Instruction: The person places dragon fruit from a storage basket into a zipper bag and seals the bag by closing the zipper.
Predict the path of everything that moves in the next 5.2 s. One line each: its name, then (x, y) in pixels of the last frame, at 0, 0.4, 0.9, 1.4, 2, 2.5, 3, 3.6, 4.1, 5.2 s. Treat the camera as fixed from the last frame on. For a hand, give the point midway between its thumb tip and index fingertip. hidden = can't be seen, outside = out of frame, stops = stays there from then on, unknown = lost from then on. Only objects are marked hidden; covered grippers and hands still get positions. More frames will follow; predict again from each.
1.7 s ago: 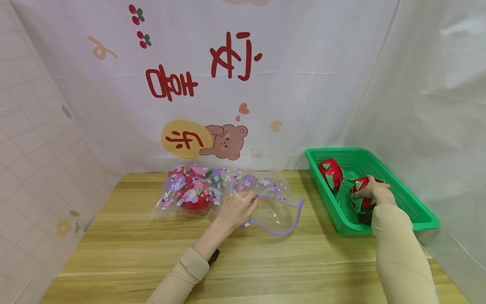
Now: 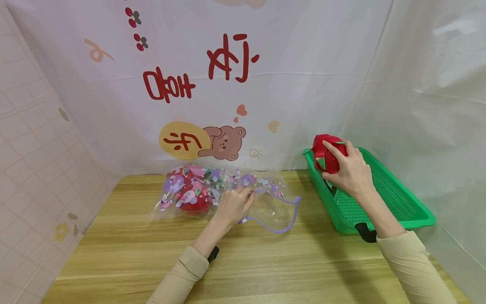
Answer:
red dragon fruit: (330, 155) (310, 172) (288, 203) (278, 219) (284, 210) (279, 214) (277, 213) (276, 214) (279, 209) (274, 203)
left hand: (254, 194) (253, 191) (253, 189) (254, 189) (258, 196) (261, 198) (264, 200) (262, 207) (266, 203) (270, 200)
right hand: (327, 158) (306, 179) (287, 213) (277, 229) (282, 217) (277, 224) (278, 220) (279, 225) (278, 217) (276, 215)

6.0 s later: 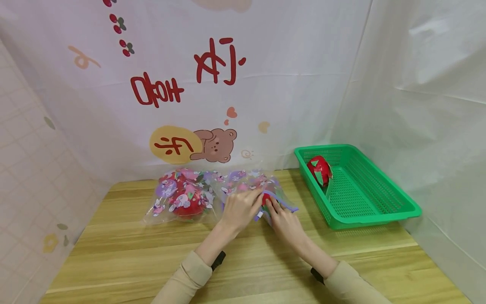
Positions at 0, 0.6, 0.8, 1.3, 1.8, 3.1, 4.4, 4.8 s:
red dragon fruit: (262, 197) (261, 195) (261, 194) (257, 189) (254, 185) (249, 182) (253, 179) (257, 180)
right hand: (268, 209) (265, 210) (266, 208) (265, 202) (264, 198) (265, 195) (259, 192) (266, 208)

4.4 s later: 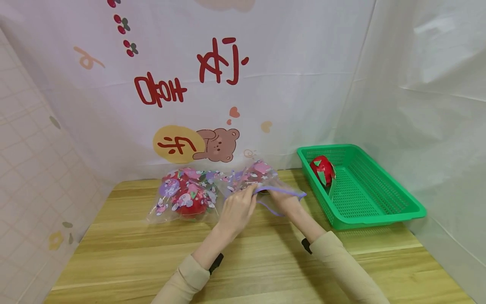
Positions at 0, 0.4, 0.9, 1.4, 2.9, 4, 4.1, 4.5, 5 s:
red dragon fruit: (322, 171) (322, 171) (322, 171) (322, 171) (321, 170) (324, 155) (321, 153) (308, 159) (291, 195)
right hand: (262, 192) (268, 208) (291, 187) (326, 155) (324, 171) (328, 155) (325, 155) (310, 164) (293, 203)

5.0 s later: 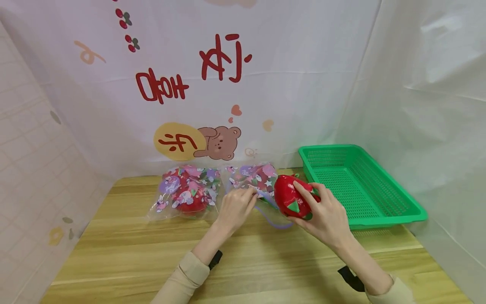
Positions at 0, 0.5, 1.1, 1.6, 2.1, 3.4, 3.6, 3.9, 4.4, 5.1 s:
red dragon fruit: (293, 196) (282, 226) (282, 214) (275, 210) (266, 214) (261, 200) (261, 200) (258, 199) (263, 200) (259, 203)
left hand: (257, 197) (257, 193) (257, 199) (249, 209) (251, 209) (249, 213) (249, 211) (248, 211) (255, 212) (249, 211)
right hand: (295, 204) (281, 234) (281, 221) (274, 214) (265, 217) (260, 205) (260, 207) (257, 206) (263, 206) (261, 209)

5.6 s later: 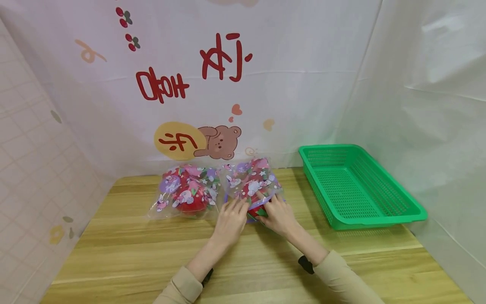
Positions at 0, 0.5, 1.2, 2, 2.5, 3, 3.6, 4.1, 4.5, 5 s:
red dragon fruit: (257, 198) (255, 197) (251, 193) (255, 194) (253, 196) (250, 191) (247, 187) (246, 186) (244, 184) (239, 183)

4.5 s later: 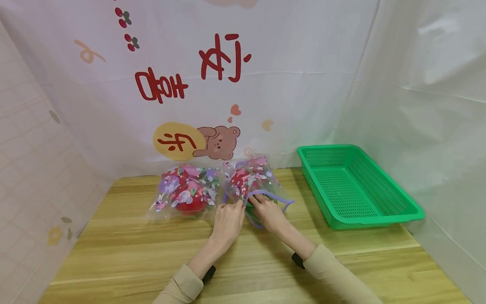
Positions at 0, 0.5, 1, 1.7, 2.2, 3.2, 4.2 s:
left hand: (244, 212) (241, 211) (240, 215) (234, 214) (231, 213) (225, 208) (225, 209)
right hand: (251, 204) (253, 200) (279, 211) (289, 203) (294, 205) (275, 209) (229, 210)

